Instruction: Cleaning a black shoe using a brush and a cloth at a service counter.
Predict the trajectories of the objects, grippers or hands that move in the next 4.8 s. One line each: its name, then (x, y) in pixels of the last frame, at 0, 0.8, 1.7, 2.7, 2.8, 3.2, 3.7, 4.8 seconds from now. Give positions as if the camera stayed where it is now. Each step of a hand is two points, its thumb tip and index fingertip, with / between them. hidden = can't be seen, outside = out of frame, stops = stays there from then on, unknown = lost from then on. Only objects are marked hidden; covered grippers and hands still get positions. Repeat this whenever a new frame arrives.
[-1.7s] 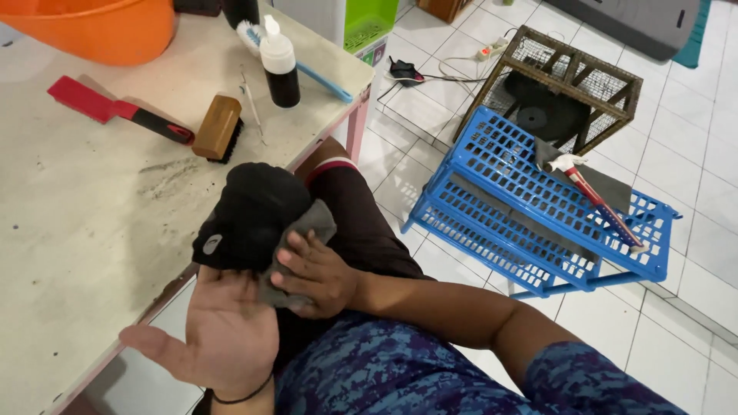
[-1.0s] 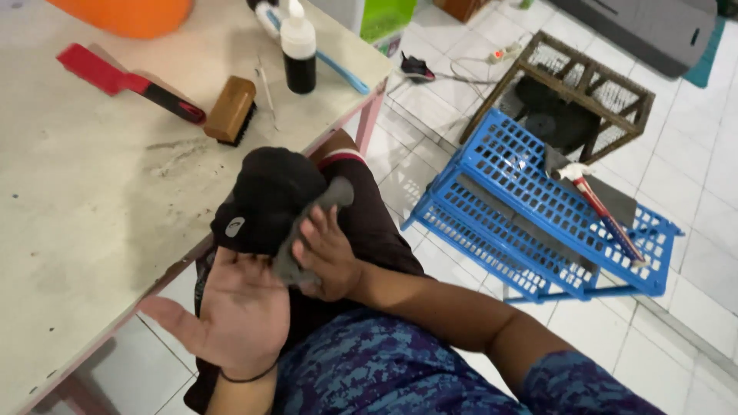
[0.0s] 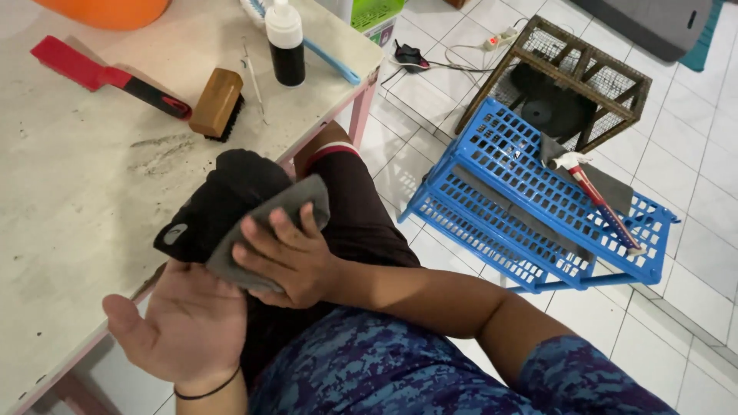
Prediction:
black shoe: (228, 205) (274, 270) (285, 372) (316, 404) (316, 397) (316, 396) (318, 410) outside
gray cloth: (268, 234) (372, 234) (327, 373) (325, 353) (323, 314) (316, 317) (315, 319) (339, 387)
left hand: (108, 301)/(191, 235) (201, 324)/(240, 267) outside/(277, 372) outside/(309, 394) outside/(304, 401) outside/(307, 410) outside outside
right hand: (255, 292)/(238, 249) (409, 226)/(403, 233) (361, 404)/(308, 405) (364, 390)/(318, 372) (342, 340)/(309, 322) (339, 342)/(305, 326) (332, 340)/(302, 325) outside/(317, 413)

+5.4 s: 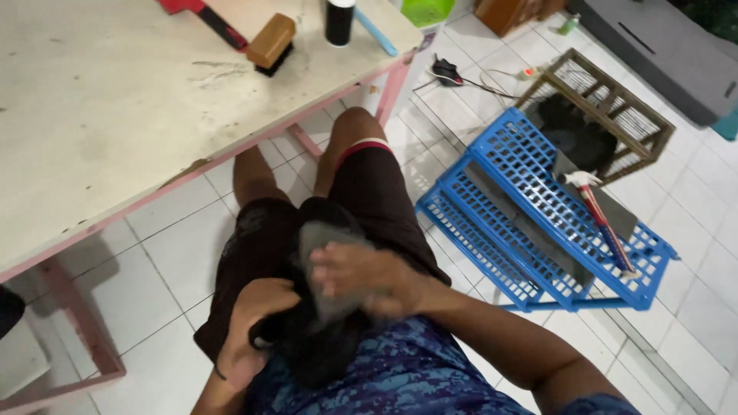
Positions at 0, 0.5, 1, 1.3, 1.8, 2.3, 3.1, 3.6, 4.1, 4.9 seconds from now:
black shoe: (317, 305) (322, 310) (343, 309) (333, 330) (345, 332) (348, 338) (349, 331) (376, 290) (378, 217) (376, 227)
gray cloth: (334, 267) (337, 266) (384, 261) (373, 304) (366, 281) (370, 281) (375, 277) (386, 230) (472, 173) (412, 185)
left hand: (236, 375)/(282, 326) (258, 399)/(299, 333) (308, 345)/(316, 332) (303, 319)/(308, 321) outside/(330, 343) outside/(322, 353) outside/(320, 352) (353, 349)/(349, 319) (324, 288)/(333, 259) (397, 182)/(369, 188)
right hand: (367, 307)/(326, 291) (358, 295)/(323, 277) (404, 301)/(369, 278) (403, 351)/(356, 327) (391, 330)/(347, 303) (392, 326)/(353, 297) (400, 322)/(361, 296) (397, 267)/(365, 238) (498, 177)/(477, 165) (408, 191)/(406, 170)

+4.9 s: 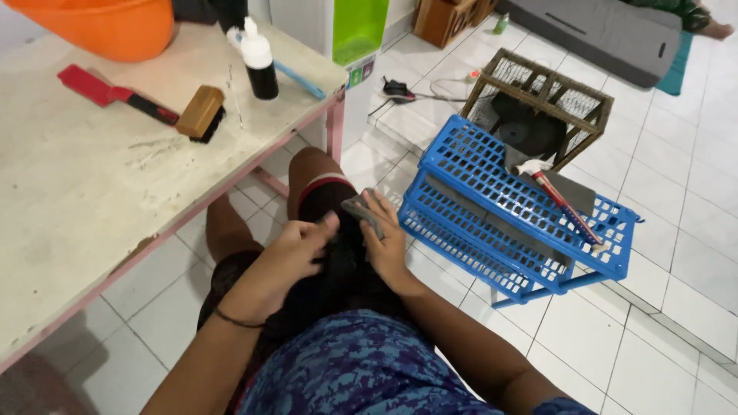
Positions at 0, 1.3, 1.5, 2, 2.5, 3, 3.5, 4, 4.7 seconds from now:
black shoe: (334, 265) (335, 256) (325, 258) (333, 291) (321, 292) (309, 241) (322, 212) (322, 217) (297, 227)
gray cloth: (364, 214) (346, 232) (344, 233) (409, 195) (373, 240) (358, 212) (364, 199) (350, 202) (321, 202)
left hand: (335, 222)/(318, 229) (356, 278)/(321, 250) (296, 323)/(296, 285) (312, 315)/(325, 291) (321, 318)/(329, 280) (287, 256)/(339, 224) (253, 255)/(347, 204) (266, 262)/(338, 200) (255, 257)/(296, 209)
right hand: (362, 221)/(356, 202) (356, 240)/(345, 222) (355, 233)/(341, 220) (437, 189)/(435, 206) (390, 229)/(392, 247) (360, 261)/(344, 212) (374, 269)/(336, 221) (362, 253)/(328, 210) (343, 244)/(313, 204)

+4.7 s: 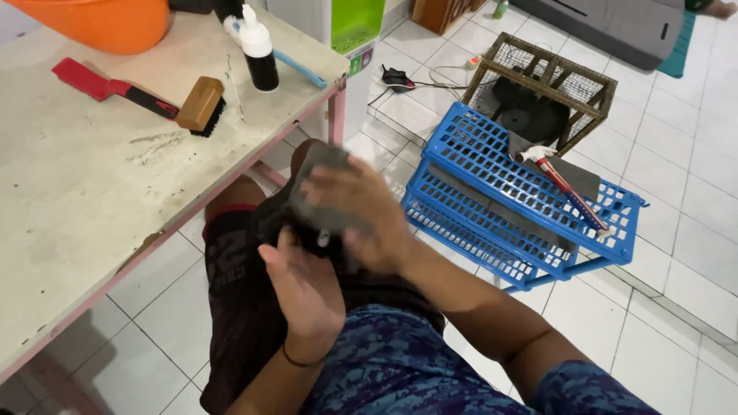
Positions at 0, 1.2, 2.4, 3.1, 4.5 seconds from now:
black shoe: (302, 219) (289, 234) (304, 229) (297, 231) (284, 229)
gray cloth: (326, 193) (301, 209) (314, 187) (304, 192) (283, 192)
left hand: (262, 250)/(301, 201) (254, 248)/(264, 222) (264, 256)/(287, 218) (229, 258)/(263, 206) (236, 257)/(274, 210)
right hand: (351, 235)/(318, 195) (292, 263)/(252, 228) (295, 232)/(262, 199) (271, 239)/(254, 209) (285, 206)/(260, 185)

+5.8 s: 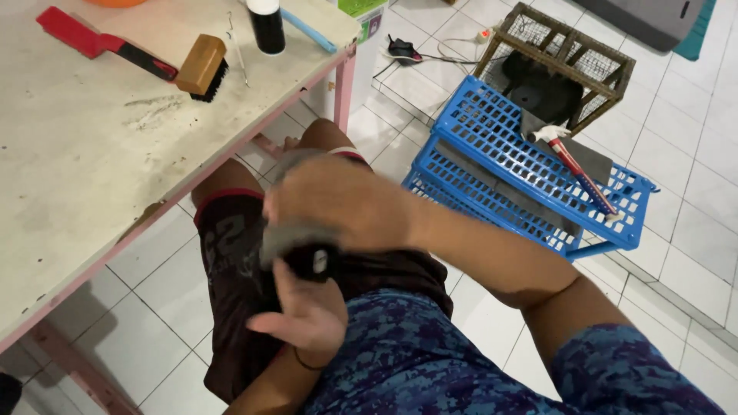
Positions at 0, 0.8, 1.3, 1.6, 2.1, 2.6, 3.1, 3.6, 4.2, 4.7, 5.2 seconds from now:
black shoe: (307, 242) (312, 251) (313, 240) (316, 243) (310, 226) (301, 215) (304, 223) (304, 231) (309, 229) (299, 228) (282, 231)
gray cloth: (302, 210) (318, 228) (301, 207) (309, 201) (314, 173) (297, 177) (304, 165) (301, 200) (312, 201) (312, 177) (296, 201)
left hand: (258, 322)/(282, 231) (287, 315)/(306, 230) (284, 309)/(308, 228) (271, 316)/(314, 221) (274, 298)/(304, 211) (273, 278)/(299, 209) (251, 295)/(284, 214) (240, 285)/(296, 208) (241, 292)/(286, 215) (237, 310)/(269, 230) (246, 294)/(256, 228)
right hand: (299, 239)/(271, 230) (308, 257)/(275, 251) (324, 246)/(287, 230) (325, 230)/(292, 214) (316, 207)/(289, 198) (296, 214)/(276, 206) (297, 209)/(275, 201) (313, 241)/(277, 225) (322, 246)/(286, 231) (325, 230)/(286, 206) (318, 246)/(277, 218)

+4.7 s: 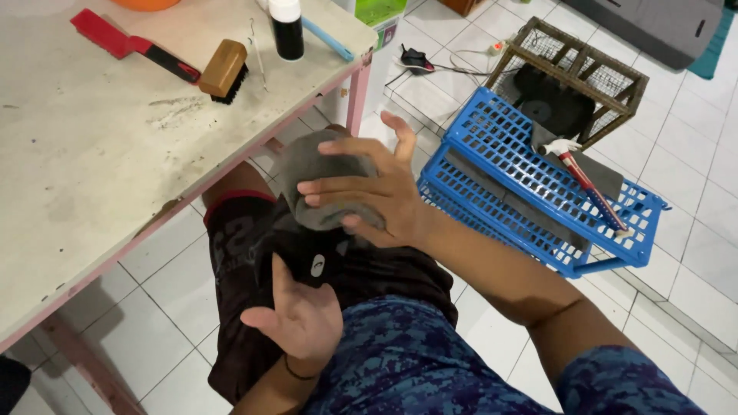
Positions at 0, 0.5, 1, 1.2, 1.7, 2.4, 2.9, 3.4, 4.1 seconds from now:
black shoe: (309, 231) (293, 233) (284, 227) (287, 226) (283, 217) (263, 198) (251, 206) (273, 201) (273, 206)
gray cloth: (326, 181) (310, 203) (304, 195) (306, 180) (316, 174) (309, 175) (303, 209) (313, 201) (325, 204)
left hand: (246, 309)/(280, 231) (255, 293)/(267, 229) (292, 269)/(266, 225) (263, 294)/(266, 230) (261, 290)/(278, 217) (240, 241)/(252, 205) (245, 252)/(241, 211) (268, 245)/(260, 206) (266, 242)/(256, 204)
right hand: (337, 233)/(300, 208) (329, 248)/(291, 219) (324, 232)/(289, 199) (328, 221)/(295, 194) (339, 222)/(301, 192) (334, 198)/(307, 173) (313, 276)/(293, 243) (302, 264)/(301, 240) (321, 259)/(305, 234)

